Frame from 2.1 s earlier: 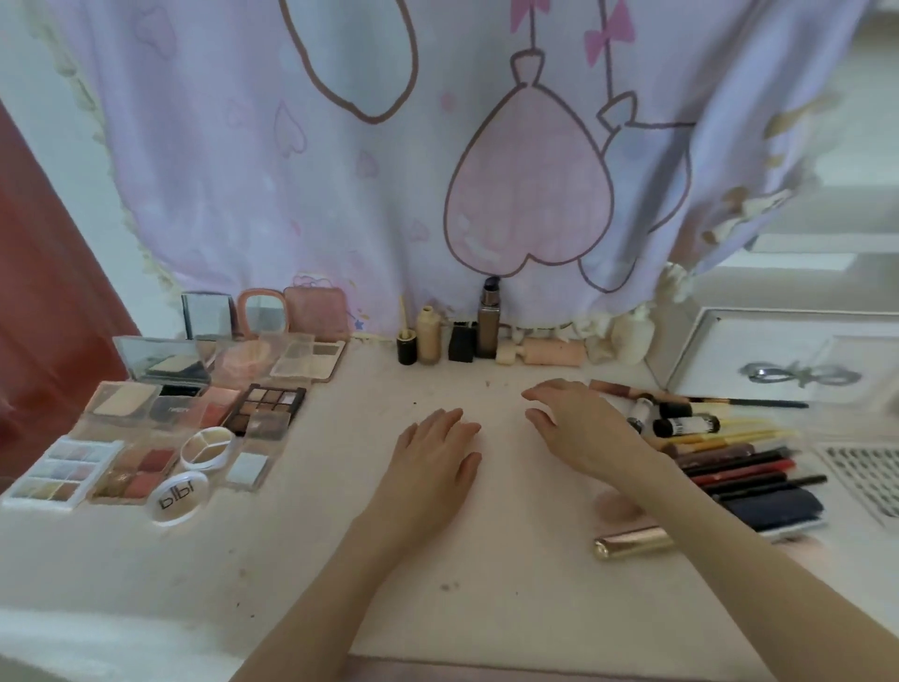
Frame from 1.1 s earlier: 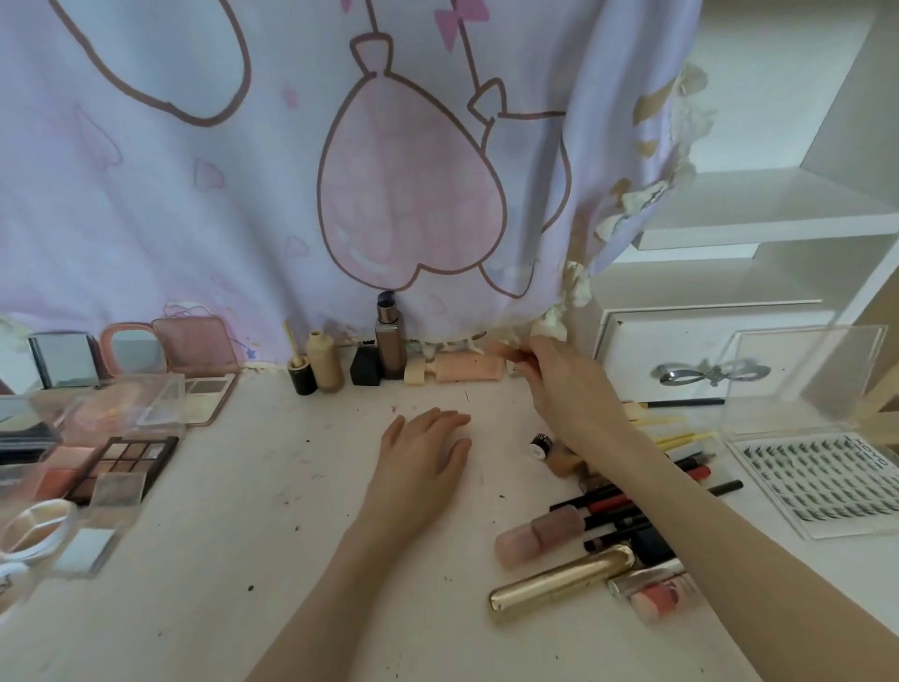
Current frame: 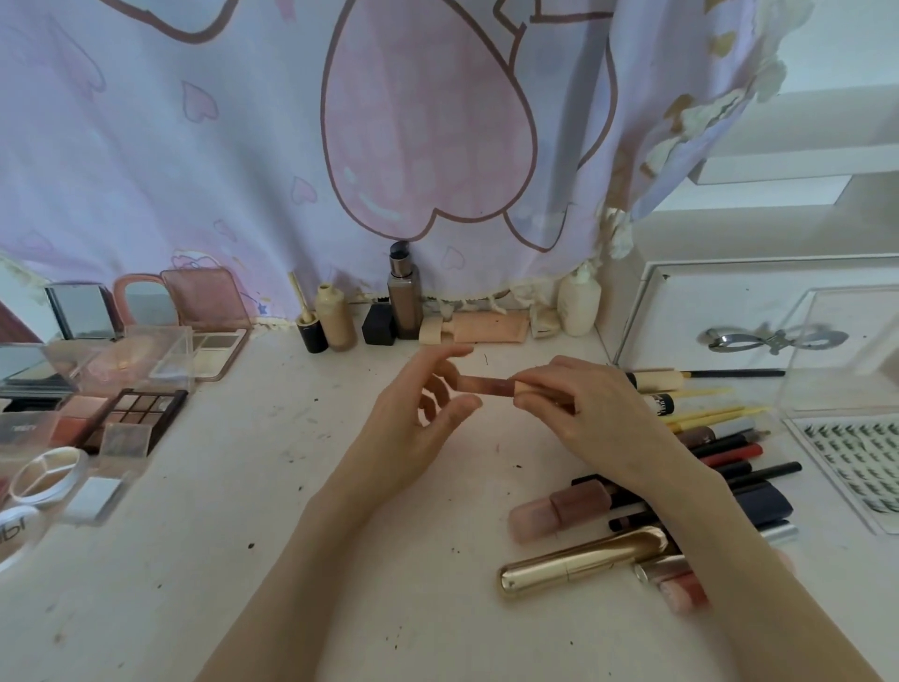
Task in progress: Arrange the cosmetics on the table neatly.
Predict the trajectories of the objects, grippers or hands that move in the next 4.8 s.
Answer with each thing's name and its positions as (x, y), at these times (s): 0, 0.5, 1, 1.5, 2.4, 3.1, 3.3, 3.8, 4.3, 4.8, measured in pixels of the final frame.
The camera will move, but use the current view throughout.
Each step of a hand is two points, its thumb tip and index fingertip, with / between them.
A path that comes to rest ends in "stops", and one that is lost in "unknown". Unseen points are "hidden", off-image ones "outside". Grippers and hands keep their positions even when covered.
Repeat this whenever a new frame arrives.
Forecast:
slim peach lip gloss tube: (537, 391) (532, 396) (527, 399) (532, 392) (553, 354) (315, 345) (285, 346) (273, 355) stops
reddish-brown applicator cap: (482, 385) (479, 396) (476, 403) (460, 405) (407, 371) (246, 361) (244, 360) (254, 361) stops
left hand: (472, 389)/(482, 360) (477, 402)/(475, 392) (477, 401)/(475, 397) (481, 406)/(478, 382) (403, 372)/(412, 371) (246, 374)/(250, 354) (239, 372)/(246, 351) (251, 379)/(262, 357) (204, 362)/(195, 336) (484, 405)/(490, 362)
right hand: (510, 390)/(504, 397) (510, 397)/(507, 394) (512, 403)/(503, 389) (519, 393)/(508, 376) (547, 361)/(546, 335) (320, 337)/(317, 364) (285, 336)/(285, 364) (278, 366)/(287, 373) (308, 365)/(319, 332) (586, 368)/(560, 357)

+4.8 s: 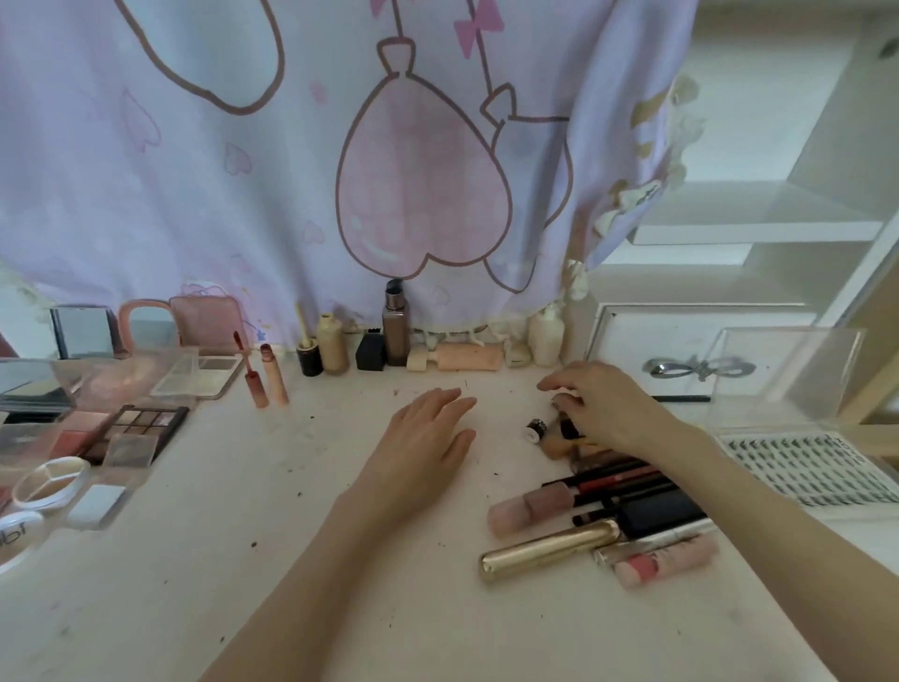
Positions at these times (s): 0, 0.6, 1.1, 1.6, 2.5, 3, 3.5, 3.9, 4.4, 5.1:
white lip tint bottle with black base: (537, 430) (527, 401) (471, 391) (461, 400) (459, 406) (455, 416) (419, 394) (353, 389) (323, 385) (321, 385)
black and white applicator cap: hidden hidden (500, 389) (484, 396) (493, 404) (498, 398) (516, 373) (445, 377) (356, 392) (349, 392)
left hand: (469, 421)/(473, 384) (468, 420)/(477, 387) (457, 396)/(466, 385) (446, 377)/(465, 398) (468, 405)/(462, 396) (456, 422)/(449, 408) (420, 396)/(422, 387) (357, 392)/(357, 389) (323, 386)/(327, 391) (308, 398)/(291, 381)
right hand: (555, 390)/(533, 382) (530, 401)/(519, 385) (482, 366)/(483, 387) (473, 374)/(479, 395) (486, 382)/(481, 403) (492, 398)/(479, 385) (519, 371)/(517, 359) (440, 391)/(436, 376) (351, 394)/(352, 380) (379, 384)/(383, 370)

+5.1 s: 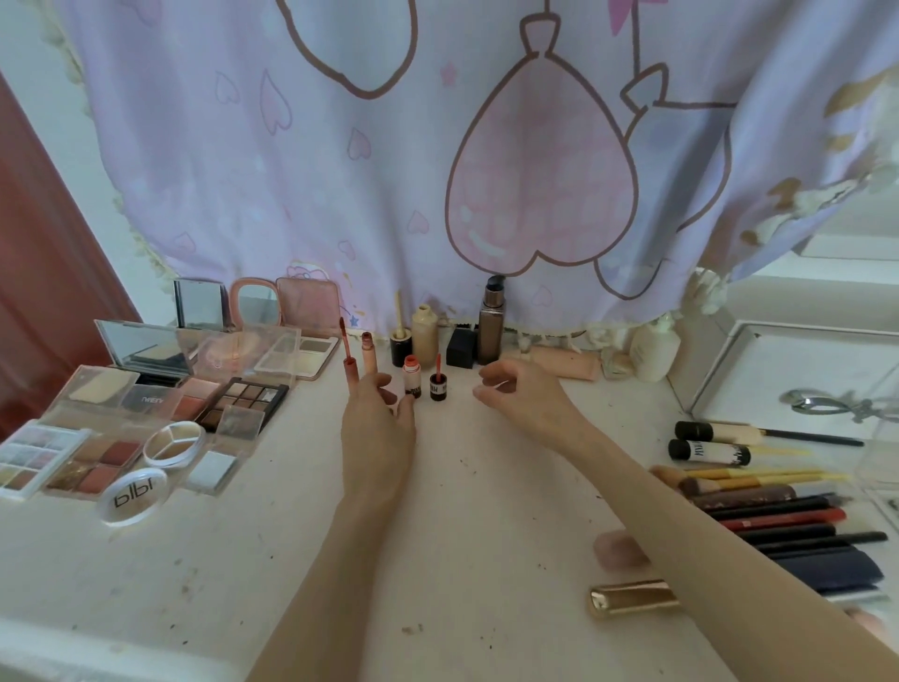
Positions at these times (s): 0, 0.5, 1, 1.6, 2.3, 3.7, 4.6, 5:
cream lip gloss bottle: (736, 435) hidden hidden (667, 384) (612, 408) (620, 428) (611, 383) (549, 382)
black applicator cap: (694, 430) (694, 430) (685, 425) (632, 373) (573, 407) (576, 411) (512, 384) (505, 395)
left hand: (400, 390)/(384, 371) (594, 440)/(601, 410) (606, 436)/(617, 403) (607, 394)/(615, 349) (544, 384)/(544, 411) (592, 413)/(595, 406) (523, 391)/(524, 380) (503, 391)/(497, 385)
right hand: (473, 384)/(475, 369) (703, 414)/(679, 407) (700, 412)/(677, 409) (639, 371)/(623, 364) (613, 397)/(612, 402) (606, 430)/(588, 405) (597, 388)/(596, 376) (541, 391)/(544, 391)

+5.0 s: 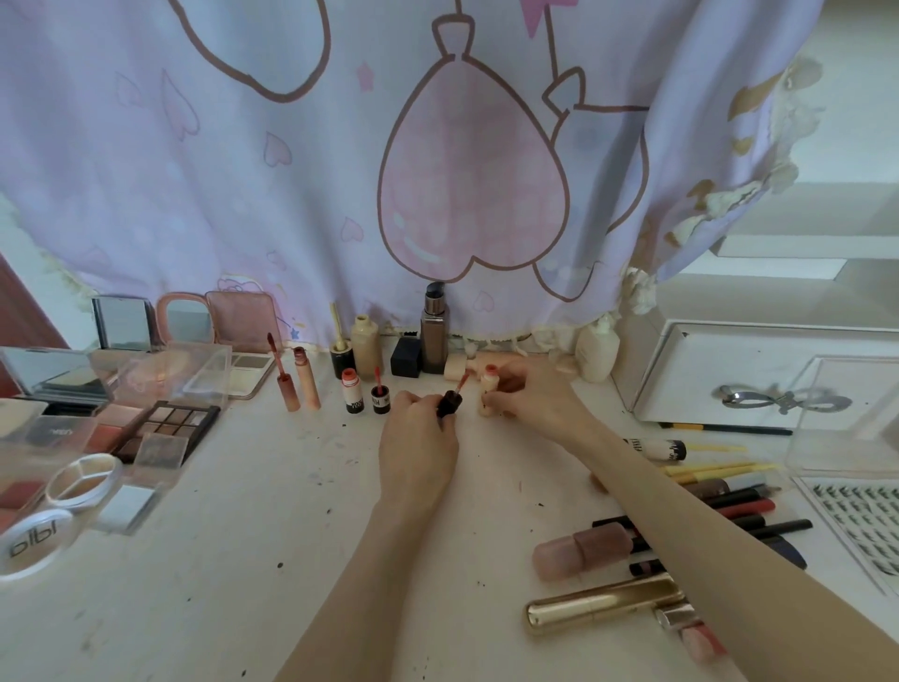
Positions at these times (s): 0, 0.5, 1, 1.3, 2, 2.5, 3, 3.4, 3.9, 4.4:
cream lip gloss bottle: (489, 389) (464, 387) stops
white lip tint bottle with black base: (664, 450) (664, 450) (664, 450) (658, 439) (642, 414) (600, 429) (596, 437) stops
black and white applicator cap: (631, 446) (631, 446) (631, 446) (631, 446) (618, 404) (568, 411) (562, 431) (567, 435) stops
left hand: (445, 400)/(441, 393) (435, 396)/(427, 399) (448, 401)/(425, 395) (544, 457)/(545, 420) (542, 458)/(548, 419) (554, 438)/(549, 377) (572, 432)/(560, 421) (577, 437)/(565, 427) (567, 422)/(559, 429) (572, 455)/(565, 423)
right hand: (483, 398)/(485, 398) (458, 376)/(463, 403) (498, 392)/(497, 372) (605, 410)/(592, 397) (622, 407)/(613, 389) (577, 409)/(563, 404) (587, 397)/(602, 437) (590, 400)/(600, 440) (589, 404)/(580, 430) (586, 408)/(584, 430)

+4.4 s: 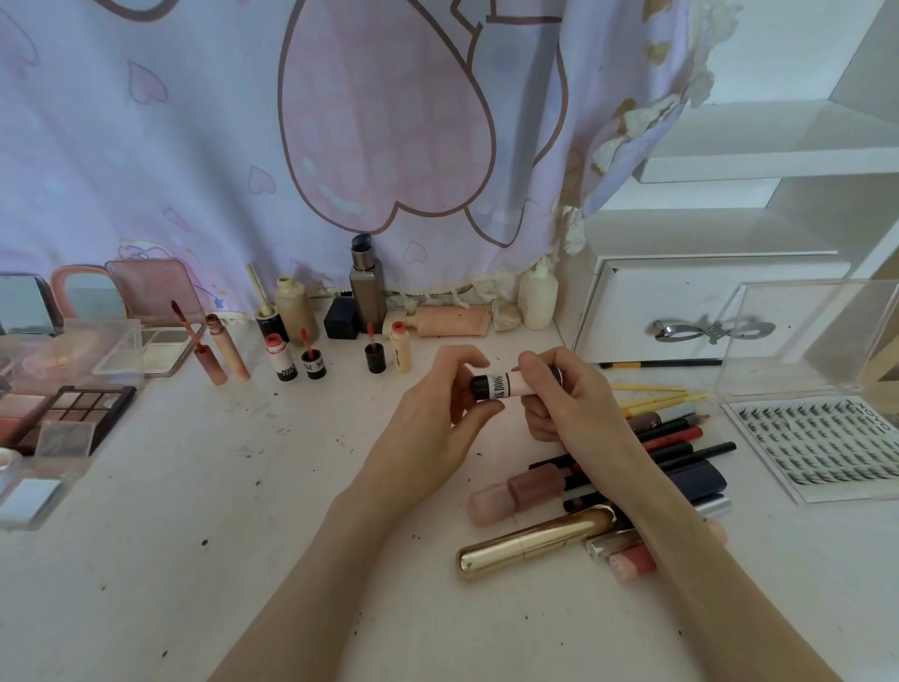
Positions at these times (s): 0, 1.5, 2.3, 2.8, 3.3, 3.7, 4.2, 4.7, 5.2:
white lip tint bottle with black base: (525, 382) (531, 364) (541, 346) (507, 346) stops
black and white applicator cap: (489, 387) (465, 365) (457, 371) (475, 357) stops
frosted mauve lip gloss bottle: (535, 487) (535, 487) (535, 487) (535, 487) (535, 487) (535, 487) (527, 457) (468, 380) (459, 381)
frosted pink applicator cap: (490, 503) (490, 503) (490, 503) (490, 503) (490, 503) (490, 503) (478, 465) (434, 379) (422, 385)
left hand: (505, 402)/(494, 370) (466, 359)/(469, 356) (462, 374)/(454, 354) (473, 353)/(465, 341) (471, 354)/(454, 336) (486, 424)/(498, 417) (493, 475)/(499, 455) (430, 367)/(428, 374) (428, 372)/(433, 346)
right hand: (517, 353)/(516, 376) (526, 366)/(519, 348) (529, 355)/(531, 342) (505, 343)/(503, 341) (509, 346)/(516, 329) (522, 443)/(510, 434) (506, 466)/(501, 448) (463, 339)/(441, 384) (462, 359)/(451, 380)

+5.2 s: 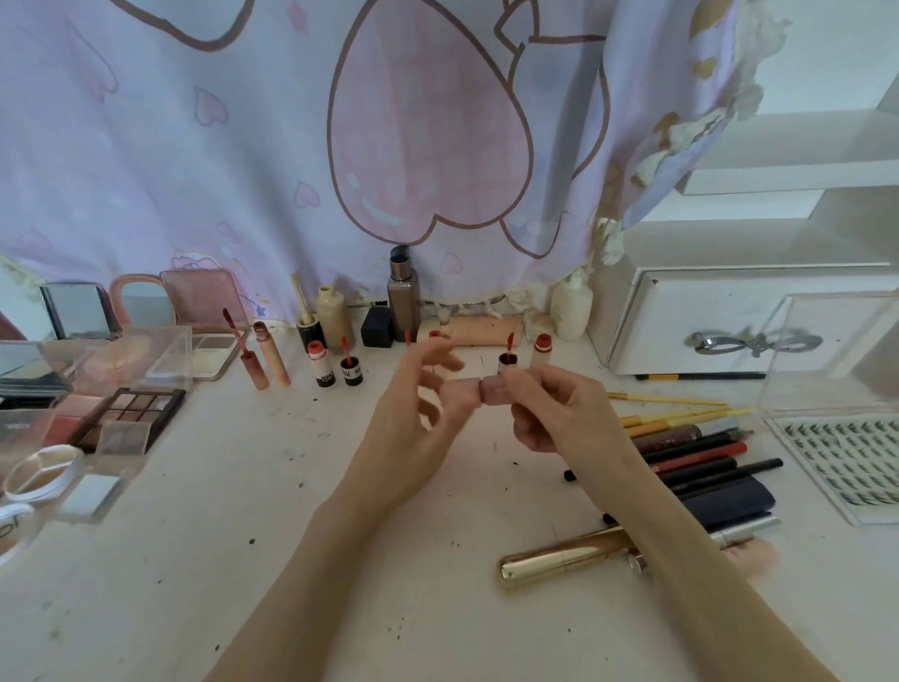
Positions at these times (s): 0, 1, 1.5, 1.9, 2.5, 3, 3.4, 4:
frosted mauve lip gloss bottle: (499, 389) (506, 402) (506, 398) (511, 395) (512, 395) (510, 388) (536, 373) (504, 350)
frosted pink applicator cap: (462, 392) (466, 406) (460, 398) (464, 399) (463, 402) (458, 396) (443, 399) (383, 355)
left hand: (470, 380)/(474, 355) (485, 408)/(482, 393) (475, 400)/(469, 385) (484, 407)/(471, 390) (493, 422)/(475, 376) (475, 389)/(472, 389) (443, 378)/(456, 400) (402, 355)/(395, 348)
right hand: (503, 368)/(489, 388) (510, 372)/(495, 393) (512, 371)/(500, 395) (520, 368)/(503, 384) (520, 364)/(501, 383) (525, 365)/(504, 377) (555, 351)/(534, 354) (504, 357)/(494, 347)

